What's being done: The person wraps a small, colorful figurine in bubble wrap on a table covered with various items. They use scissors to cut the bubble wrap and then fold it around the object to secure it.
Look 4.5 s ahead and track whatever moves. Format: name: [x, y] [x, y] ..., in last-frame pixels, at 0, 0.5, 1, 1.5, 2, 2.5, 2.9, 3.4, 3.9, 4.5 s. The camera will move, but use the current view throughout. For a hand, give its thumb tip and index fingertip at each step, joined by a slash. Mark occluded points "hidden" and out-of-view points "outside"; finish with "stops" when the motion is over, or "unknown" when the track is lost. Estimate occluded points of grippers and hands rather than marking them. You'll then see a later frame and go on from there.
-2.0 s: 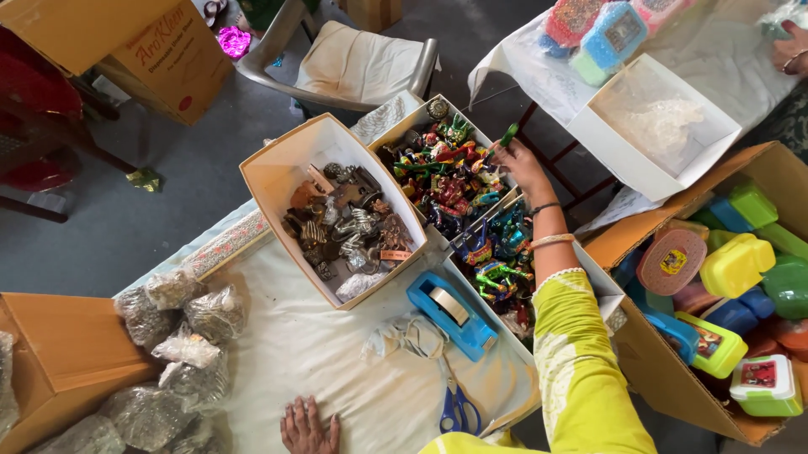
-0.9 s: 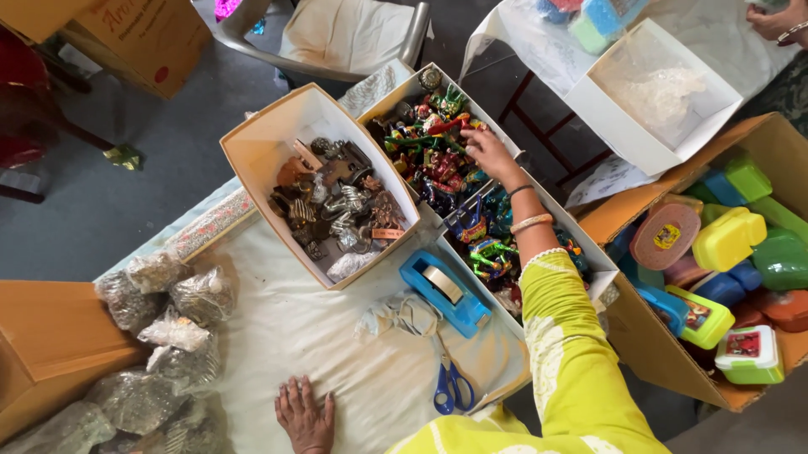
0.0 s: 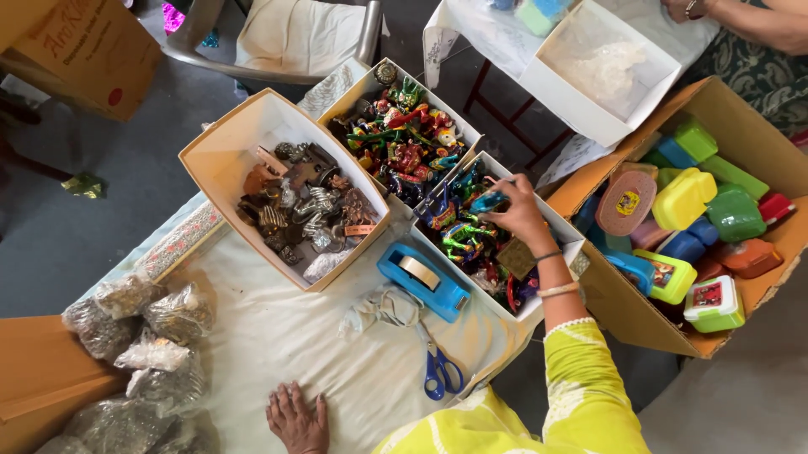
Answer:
teal painted horse figurine: [490, 201] [509, 199] [519, 197] [403, 316] [342, 392] [336, 389] [335, 397] [317, 405] [319, 392] [324, 344]
white wiping cloth: [381, 309] [381, 309] [381, 309] [381, 309] [391, 314] [351, 311] [324, 359] [333, 365] [346, 372] [366, 328]
left hand: [321, 394]/[292, 381] [320, 395]/[291, 382] [321, 396]/[293, 382] [327, 392]/[301, 377] [335, 388]/[336, 370] [321, 383]/[335, 369] [303, 388]/[329, 358] [299, 393]/[313, 380] [321, 378]/[305, 382] [329, 337]/[318, 327]
right hand: [480, 215]/[491, 192] [519, 187]/[515, 192] [539, 188]/[529, 194] [411, 302]/[410, 299] [355, 357]/[359, 348] [364, 336]/[359, 324] [315, 395]/[298, 380] [358, 385]/[343, 373] [341, 365]/[346, 375] [380, 354]/[367, 321]

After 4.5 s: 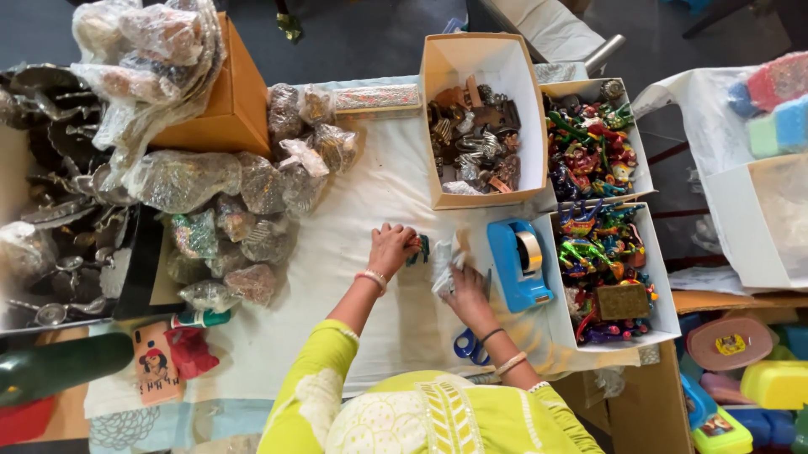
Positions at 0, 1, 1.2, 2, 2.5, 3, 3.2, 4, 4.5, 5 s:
white wiping cloth: [446, 265] [445, 251] [448, 247] [461, 248] [460, 276] stops
bubble wrap sheet: hidden outside outside outside [340, 316] [399, 287] [423, 282] [403, 298] [395, 278] [395, 303]
left hand: [416, 249]/[413, 236] [275, 430]/[262, 433] [293, 423]/[258, 424] outside/[206, 442] [300, 300]/[304, 279] [351, 288]/[341, 273] [385, 298]/[359, 265] [379, 298]/[387, 284] [390, 280]/[392, 270] [356, 270]/[372, 285]
right hand: [442, 292]/[453, 260] [448, 285]/[450, 253] [451, 282]/[453, 249] [462, 276]/[464, 241] [373, 323]/[368, 284] [441, 261]/[438, 262] [438, 261]/[434, 267] [430, 275]/[429, 266] [404, 290]/[408, 270] [416, 280]/[420, 268]

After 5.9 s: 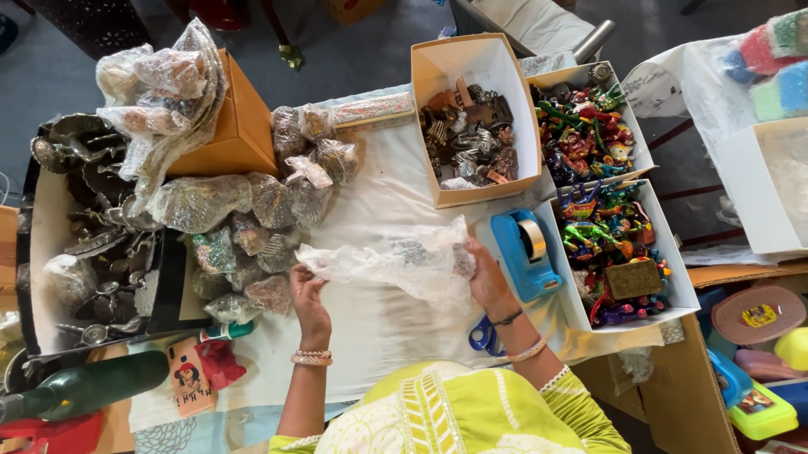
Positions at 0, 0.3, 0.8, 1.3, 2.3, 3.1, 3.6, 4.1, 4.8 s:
bubble wrap sheet: [394, 264] [412, 266] [425, 272] [441, 267] [392, 265] [415, 289] [425, 263] [411, 239] [402, 279]
left hand: [323, 278]/[314, 262] [402, 273]/[374, 232] [405, 278]/[384, 281] [388, 291]/[377, 282] [358, 261]/[341, 243] [399, 260]/[398, 255] [369, 252]/[368, 258] [360, 248]/[364, 254] [343, 270]/[344, 273]
right hand: [469, 247]/[460, 236] [439, 266]/[426, 250] [451, 245]/[451, 249] [483, 221]/[481, 228] [445, 244]/[441, 241] [430, 256]/[428, 243] [474, 226]/[469, 223] [454, 236]/[448, 226] [458, 258]/[461, 257]

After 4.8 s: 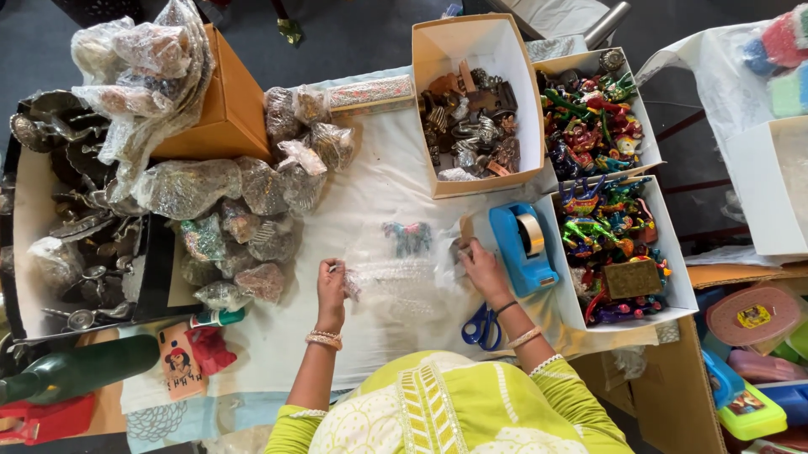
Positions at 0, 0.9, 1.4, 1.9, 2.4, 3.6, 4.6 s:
bubble wrap sheet: [401, 271] [398, 294] [395, 282] [397, 252] [396, 249] [396, 260] [384, 270]
left hand: [341, 261]/[343, 263] [367, 264]/[368, 263] [342, 255]/[343, 252] [340, 250]/[322, 239] [380, 300]/[376, 291] [397, 316]/[390, 276] [348, 312]/[341, 285]
right hand: [459, 250]/[463, 249] [393, 268]/[397, 262] [420, 242]/[424, 244] [428, 227]/[436, 214] [417, 277]/[426, 272] [445, 294]/[437, 274] [415, 307]/[418, 274]

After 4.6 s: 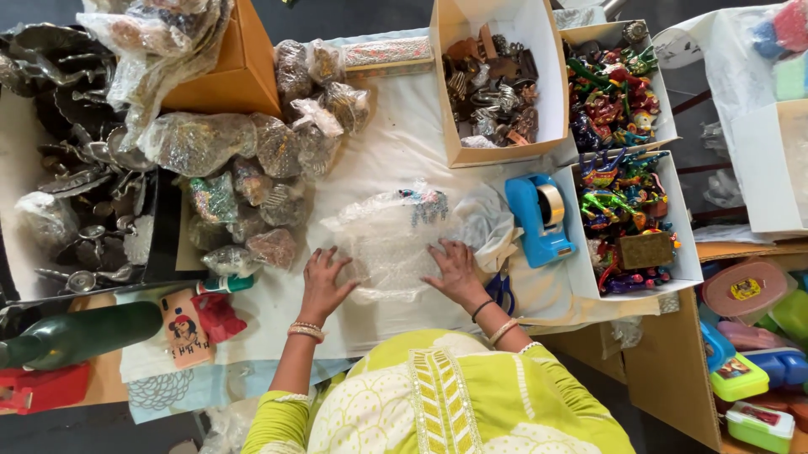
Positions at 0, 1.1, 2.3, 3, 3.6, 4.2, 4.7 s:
left hand: [356, 285]/[349, 257] [352, 213]/[348, 216] [351, 216]/[348, 217] [365, 216]/[364, 211] [366, 212]/[367, 209] [370, 208]/[366, 206] [364, 210]/[360, 206]
right hand: [424, 280]/[427, 247] [404, 265]/[390, 209] [395, 245]/[383, 203] [392, 235]/[384, 200] stops

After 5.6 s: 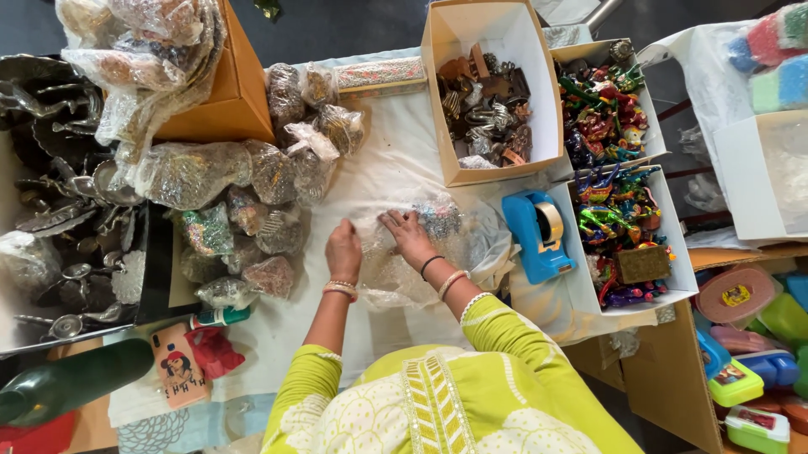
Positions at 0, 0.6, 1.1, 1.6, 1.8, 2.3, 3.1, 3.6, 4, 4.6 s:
left hand: [355, 233]/[353, 229] [359, 230]/[363, 216] [362, 231]/[364, 228] [366, 229]/[359, 229] [362, 231]/[358, 227] [348, 240]/[346, 235] [316, 229]/[314, 223] [372, 271]/[356, 225] [367, 291]/[359, 275] [346, 325]/[355, 316]
right hand: [393, 252]/[379, 214] [395, 250]/[380, 214] [394, 251]/[376, 214] [396, 254]/[376, 212] [396, 253]/[376, 214] [396, 253]/[375, 211] [396, 256]/[377, 210] [398, 253]/[381, 207] [412, 251]/[405, 233] [399, 307]/[397, 263]

